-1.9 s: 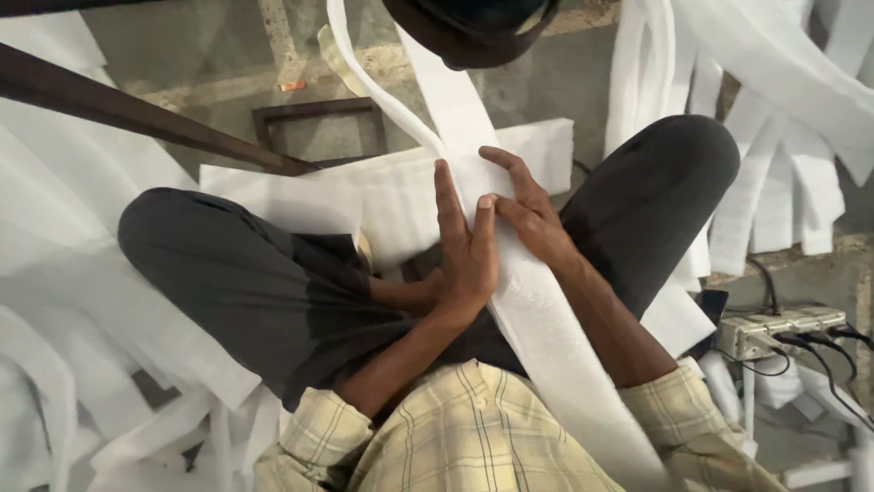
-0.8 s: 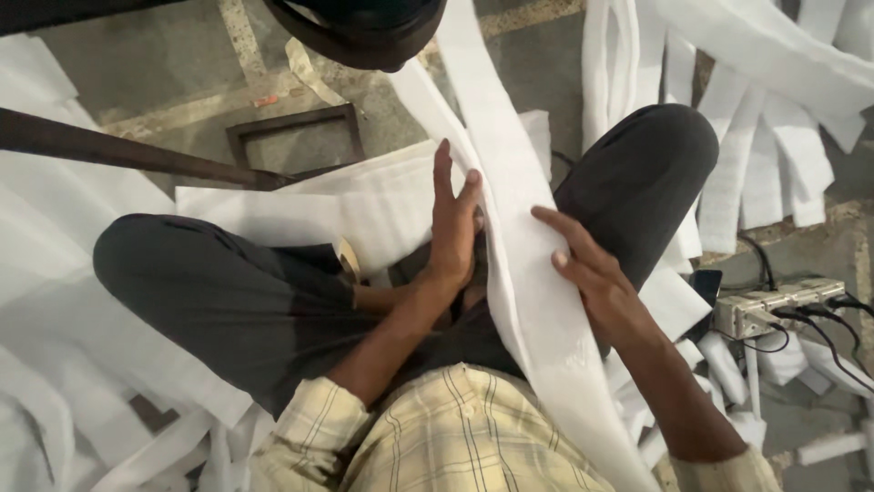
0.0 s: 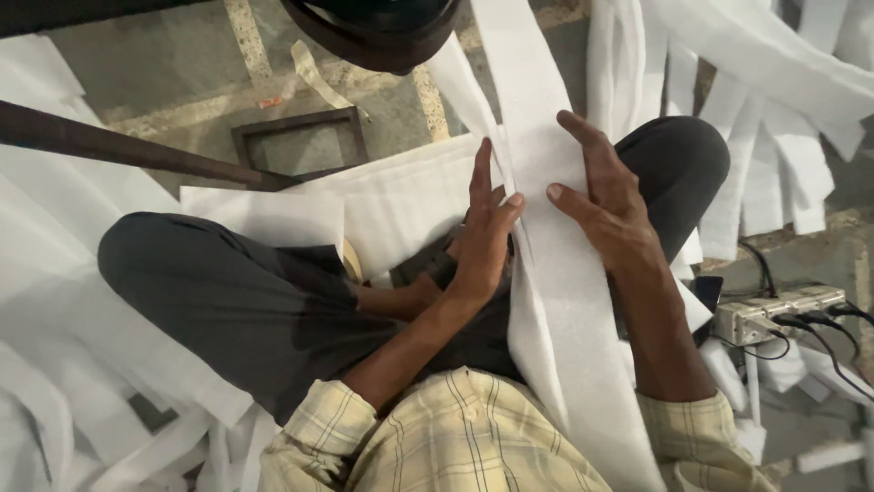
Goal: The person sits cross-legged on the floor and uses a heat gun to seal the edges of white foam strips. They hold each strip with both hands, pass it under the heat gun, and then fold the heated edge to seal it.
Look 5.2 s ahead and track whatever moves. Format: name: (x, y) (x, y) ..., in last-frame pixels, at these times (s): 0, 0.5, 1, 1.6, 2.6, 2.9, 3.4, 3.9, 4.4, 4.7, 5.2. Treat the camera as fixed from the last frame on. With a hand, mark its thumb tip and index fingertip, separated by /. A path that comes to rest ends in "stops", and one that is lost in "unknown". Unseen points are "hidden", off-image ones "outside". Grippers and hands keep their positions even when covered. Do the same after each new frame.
long white two-layer foam strip: (553, 253) (552, 251) (540, 253) (516, 243) (529, 272) (544, 276) (549, 246) (592, 244) (601, 232) (600, 235) (587, 232)
left hand: (516, 200)/(485, 146) (510, 195)/(488, 146) (480, 176)/(468, 138) (395, 199)/(417, 124) (456, 176)/(458, 135) (481, 181)/(473, 136) (471, 181)/(475, 144) (556, 172)/(544, 137) (567, 199)/(535, 145) (566, 203)/(534, 151) (546, 199)/(521, 151)
right hand: (550, 193)/(563, 115) (547, 184)/(551, 118) (529, 185)/(532, 120) (493, 177)/(496, 107) (503, 179)/(513, 118) (522, 190)/(537, 130) (559, 247)/(561, 188) (642, 370)/(612, 306) (599, 186)/(627, 96) (606, 175)/(619, 99) (589, 162)/(593, 107)

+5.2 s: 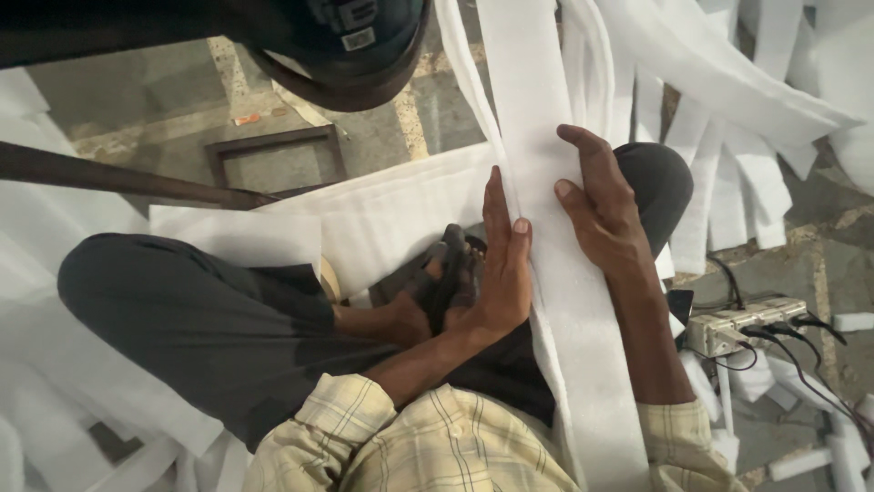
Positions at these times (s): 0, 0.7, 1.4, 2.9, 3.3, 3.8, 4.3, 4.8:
long white two-layer foam strip: (560, 253) (501, 261) (513, 230) (555, 272) (547, 259) (581, 249) (594, 245) (572, 249)
left hand: (519, 222)/(496, 174) (425, 280)/(416, 188) (361, 70)/(363, 23) (509, 191)/(480, 144) (490, 190)/(481, 151) (542, 197)/(515, 142) (553, 231)/(519, 156) (533, 229)/(496, 170)
right hand: (561, 186)/(564, 132) (486, 191)/(480, 144) outside (535, 159)/(542, 117) (544, 214)/(555, 162) (619, 358)/(597, 312) (615, 197)/(659, 89) (577, 197)/(591, 112)

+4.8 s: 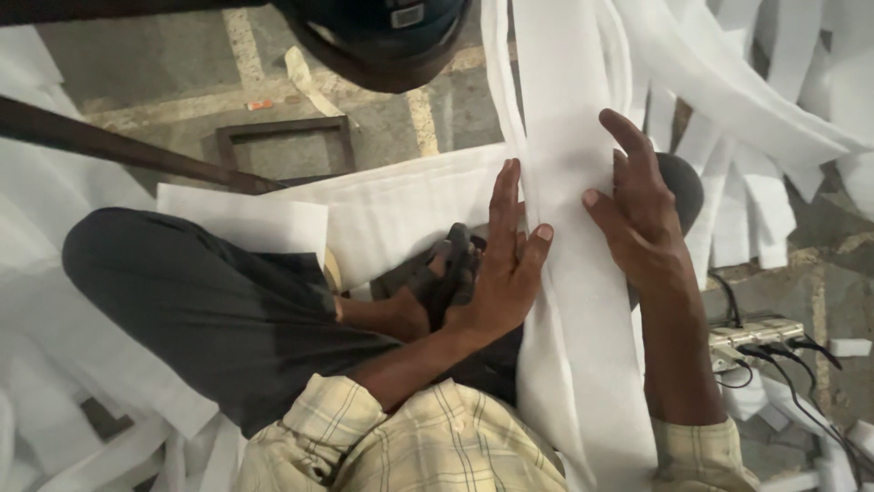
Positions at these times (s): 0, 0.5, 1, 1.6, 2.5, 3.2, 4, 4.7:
long white two-layer foam strip: (580, 253) (559, 256) (505, 249) (507, 222) (590, 179) (612, 164) (610, 246) (588, 252)
left hand: (542, 230)/(510, 169) (520, 226)/(487, 173) (448, 268)/(423, 181) (346, 110)/(342, 8) (542, 244)/(540, 130) (575, 144)/(527, 85) (589, 262)/(528, 171) (541, 238)/(514, 179)
right hand: (589, 201)/(608, 117) (557, 195)/(570, 113) (504, 197)/(499, 138) (437, 24)/(429, 8) (604, 178)/(654, 79) (601, 382)/(603, 340) (622, 242)/(648, 148) (582, 283)/(617, 180)

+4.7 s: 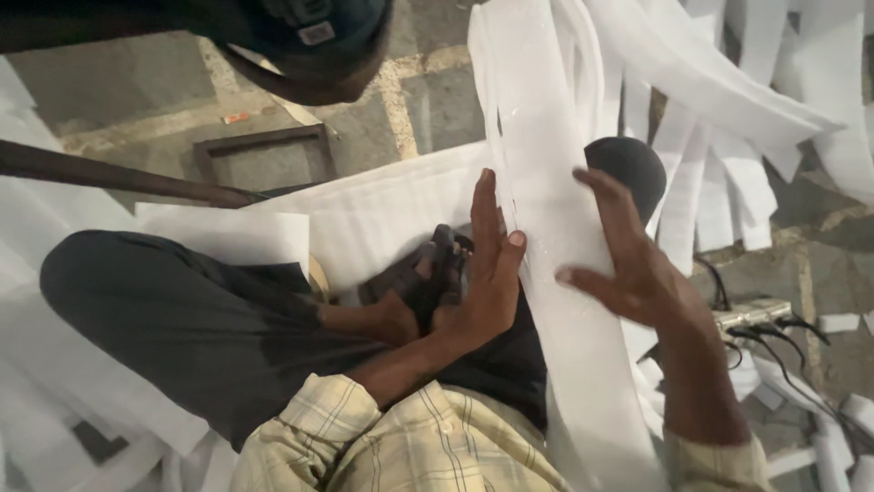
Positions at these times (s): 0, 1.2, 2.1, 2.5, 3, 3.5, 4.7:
long white two-layer foam strip: (563, 246) (555, 232) (473, 236) (479, 212) (524, 253) (554, 229) (545, 275)
left hand: (515, 235)/(487, 178) (527, 247)/(489, 185) (395, 261)/(386, 163) (304, 106)/(299, 12) (454, 226)/(457, 133) (495, 268)/(497, 163) (491, 249)/(465, 187)
right hand: (560, 277)/(586, 173) (560, 237)/(567, 166) (466, 202)/(458, 123) (425, 66)/(415, 19) (527, 186)/(538, 119) (564, 223)/(580, 150) (549, 212)/(530, 170)

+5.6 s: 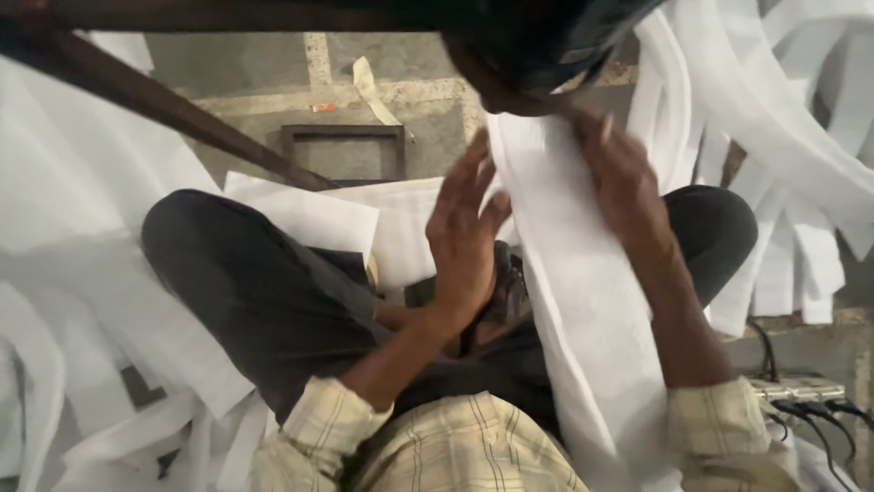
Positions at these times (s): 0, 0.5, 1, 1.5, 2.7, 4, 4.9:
long white two-layer foam strip: (580, 280) (581, 265) (640, 301) (630, 306) (702, 242) (547, 256) (547, 207)
left hand: (502, 192)/(481, 146) (518, 199)/(513, 168) (604, 257)/(605, 221) (590, 271)/(601, 232) (642, 258)/(629, 190) (368, 109)/(386, 108) (388, 100)/(411, 41)
right hand: (591, 132)/(563, 109) (589, 146)/(579, 122) (649, 232)/(651, 170) (633, 248)/(643, 183) (630, 295)/(651, 259) (685, 338)/(691, 313) (621, 226)/(638, 197)

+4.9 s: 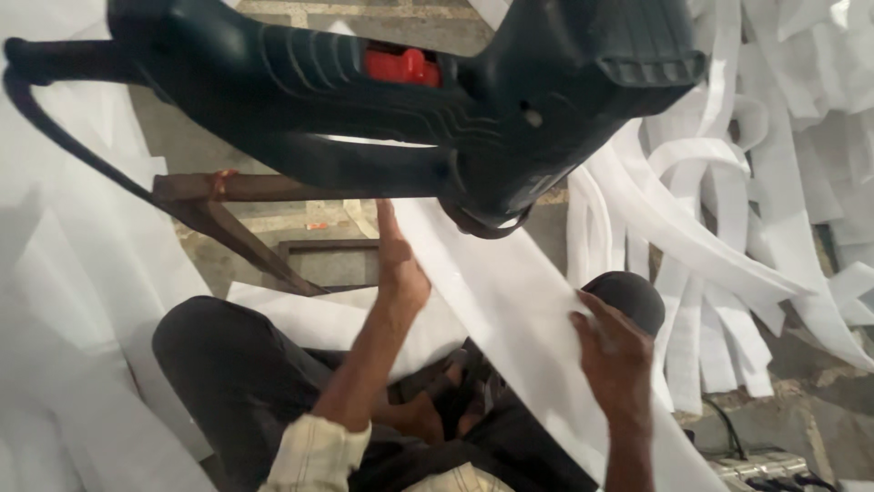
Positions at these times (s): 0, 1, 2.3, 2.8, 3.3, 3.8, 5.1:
long white two-layer foam strip: (512, 301) (497, 300) (517, 307) (494, 320) (484, 323) (458, 316) (436, 257)
left hand: (385, 225)/(399, 182) (373, 181)/(369, 148) (416, 192)/(411, 159) (375, 166)/(399, 153) (353, 138)/(372, 133) (383, 243)/(425, 234) (420, 268)/(385, 216)
right hand: (571, 313)/(580, 290) (569, 340)/(577, 313) (573, 339)/(583, 314) (590, 417)/(592, 388) (597, 457)/(608, 435) (534, 388)/(539, 371) (489, 258)/(491, 240)

